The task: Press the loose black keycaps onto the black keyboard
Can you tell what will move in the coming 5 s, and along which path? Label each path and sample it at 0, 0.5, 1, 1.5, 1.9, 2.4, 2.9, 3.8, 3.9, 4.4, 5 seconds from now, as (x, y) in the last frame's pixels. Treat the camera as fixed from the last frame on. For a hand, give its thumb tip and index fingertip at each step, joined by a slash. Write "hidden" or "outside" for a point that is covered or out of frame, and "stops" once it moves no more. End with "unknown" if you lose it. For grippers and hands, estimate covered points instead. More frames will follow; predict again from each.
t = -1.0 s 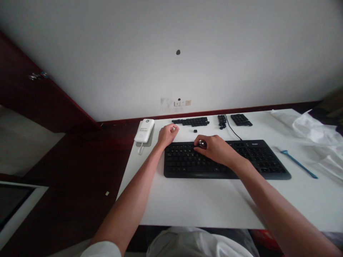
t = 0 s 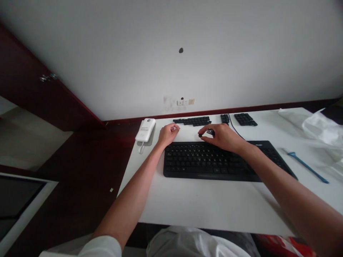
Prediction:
black keycap: (200, 136) (202, 151) (200, 158) (199, 158) (200, 158) (200, 158) hidden hidden hidden hidden hidden
handful of black keycaps: (211, 132) (211, 146) (207, 153) (207, 154) (207, 155) (207, 154) (223, 133) (204, 147) (205, 146) (204, 146) (200, 150)
right hand: (202, 137)/(199, 135) (203, 154)/(199, 151) (202, 160)/(198, 158) (202, 160)/(197, 158) (203, 159)/(198, 159) (203, 160)/(198, 157) (206, 125)/(217, 141) (190, 143)/(203, 157) (190, 143)/(202, 156) (191, 143)/(203, 156) (187, 148)/(200, 158)

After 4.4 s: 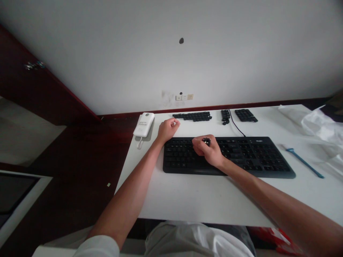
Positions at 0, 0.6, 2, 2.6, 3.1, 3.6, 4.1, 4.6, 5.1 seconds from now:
handful of black keycaps: (206, 141) (202, 145) (209, 149) (209, 148) (209, 148) (210, 148) (208, 147) (207, 149) (214, 113)
right hand: (192, 138)/(204, 152) (189, 143)/(201, 154) (199, 153)/(198, 155) (199, 152)/(198, 155) (199, 152)/(198, 155) (199, 152)/(199, 155) (199, 152)/(199, 155) (198, 154)/(198, 157) (210, 115)/(203, 115)

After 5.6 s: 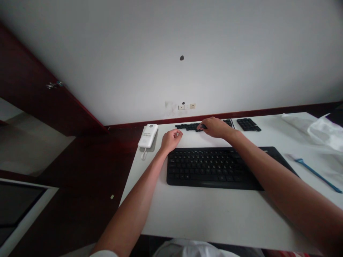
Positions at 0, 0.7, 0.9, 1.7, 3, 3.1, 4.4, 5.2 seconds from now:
black keycap: (198, 130) (198, 134) (197, 137) (199, 146) (207, 166) (208, 166) hidden hidden
handful of black keycaps: (204, 127) (202, 131) (201, 131) (203, 135) (213, 160) (213, 160) (225, 138) (220, 148)
right hand: (203, 129)/(199, 129) (201, 132)/(197, 133) (201, 132)/(196, 133) (201, 146)/(197, 146) (214, 164)/(208, 166) (213, 164)/(208, 165) (210, 140)/(220, 146) (203, 146)/(219, 158)

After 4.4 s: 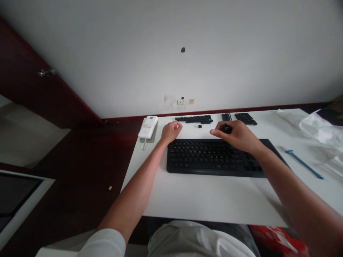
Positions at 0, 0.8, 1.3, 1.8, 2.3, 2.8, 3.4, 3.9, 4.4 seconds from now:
handful of black keycaps: (226, 128) (220, 138) (213, 141) stops
right hand: (210, 130)/(220, 137) (204, 136)/(218, 147) (198, 140)/(212, 152) stops

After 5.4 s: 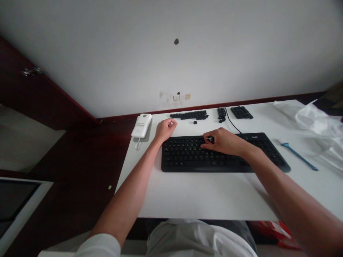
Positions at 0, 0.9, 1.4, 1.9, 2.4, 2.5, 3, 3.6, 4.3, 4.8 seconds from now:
black keycap: (195, 122) (195, 122) (195, 122) (195, 122) (197, 126) (201, 128) (209, 142) (207, 151) (207, 153) hidden
handful of black keycaps: (210, 139) (208, 141) (212, 131) (201, 122) (204, 123) (210, 124) (220, 136) (216, 146) (215, 147) (238, 127)
right hand: (202, 147)/(213, 146) (198, 147)/(209, 147) (201, 133)/(209, 136) (199, 124)/(196, 120) (200, 127)/(197, 124) (204, 128)/(202, 126) (211, 143)/(209, 140) (209, 153)/(207, 152) (209, 153)/(207, 153) (219, 129)/(233, 141)

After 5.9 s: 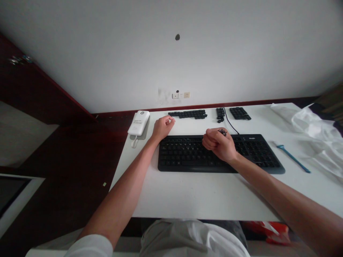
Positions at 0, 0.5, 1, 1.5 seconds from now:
left hand: (174, 121)/(174, 124) (198, 135)/(190, 135) (211, 146)/(202, 148) (197, 135)/(192, 142)
right hand: (206, 129)/(220, 144) (222, 120)/(232, 133) stops

